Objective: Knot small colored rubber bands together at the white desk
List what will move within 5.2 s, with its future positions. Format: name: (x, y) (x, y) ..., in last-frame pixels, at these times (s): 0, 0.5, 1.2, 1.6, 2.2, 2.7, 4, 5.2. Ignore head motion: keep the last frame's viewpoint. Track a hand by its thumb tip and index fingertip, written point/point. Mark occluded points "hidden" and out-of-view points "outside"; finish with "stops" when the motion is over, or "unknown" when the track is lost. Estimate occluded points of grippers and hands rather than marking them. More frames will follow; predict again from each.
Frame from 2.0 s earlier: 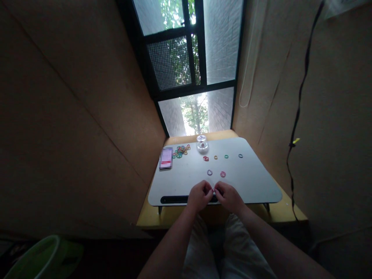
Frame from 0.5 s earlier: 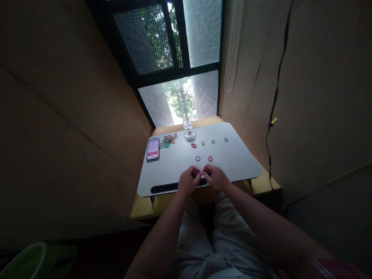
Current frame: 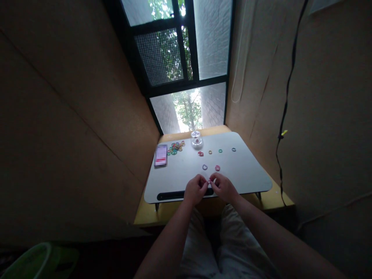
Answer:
pink rubber band: (209, 184) (210, 184) (210, 184) (213, 175) (217, 165) stops
left hand: (207, 183)/(205, 184) (208, 183)/(206, 185) (207, 184)/(206, 185) (206, 182)/(206, 183) (206, 182)/(205, 183) (206, 183)/(206, 184) (193, 157)/(187, 152) (191, 158)/(188, 156)
right hand: (212, 182)/(211, 182) (212, 182)/(211, 184) (212, 183)/(212, 184) (215, 174)/(215, 177) (218, 164)/(219, 165) (218, 165)/(217, 164) (217, 164)/(223, 169) (217, 164)/(220, 168)

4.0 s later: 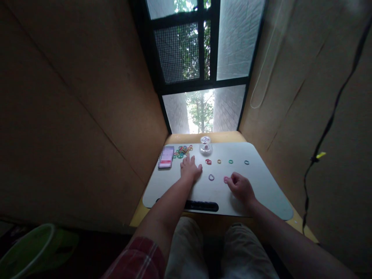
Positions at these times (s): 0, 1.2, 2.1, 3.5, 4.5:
yellow-orange rubber band: hidden hidden hidden (216, 185) (214, 193)
left hand: (200, 165)/(194, 157) (197, 165)/(194, 162) (194, 188)/(196, 185) (216, 189)/(217, 189) (214, 196)/(215, 194)
right hand: (227, 178)/(233, 184) (227, 177)/(230, 182) (226, 188)/(229, 194) (217, 188)/(215, 192) (215, 189)/(215, 194)

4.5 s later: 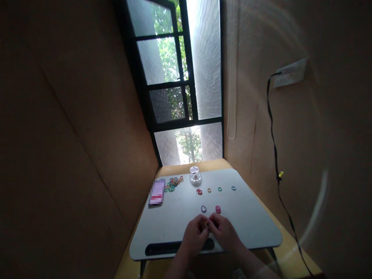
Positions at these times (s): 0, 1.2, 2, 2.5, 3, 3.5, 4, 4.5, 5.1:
right hand: (208, 220)/(209, 227) (208, 222)/(212, 230) (210, 224)/(214, 231) stops

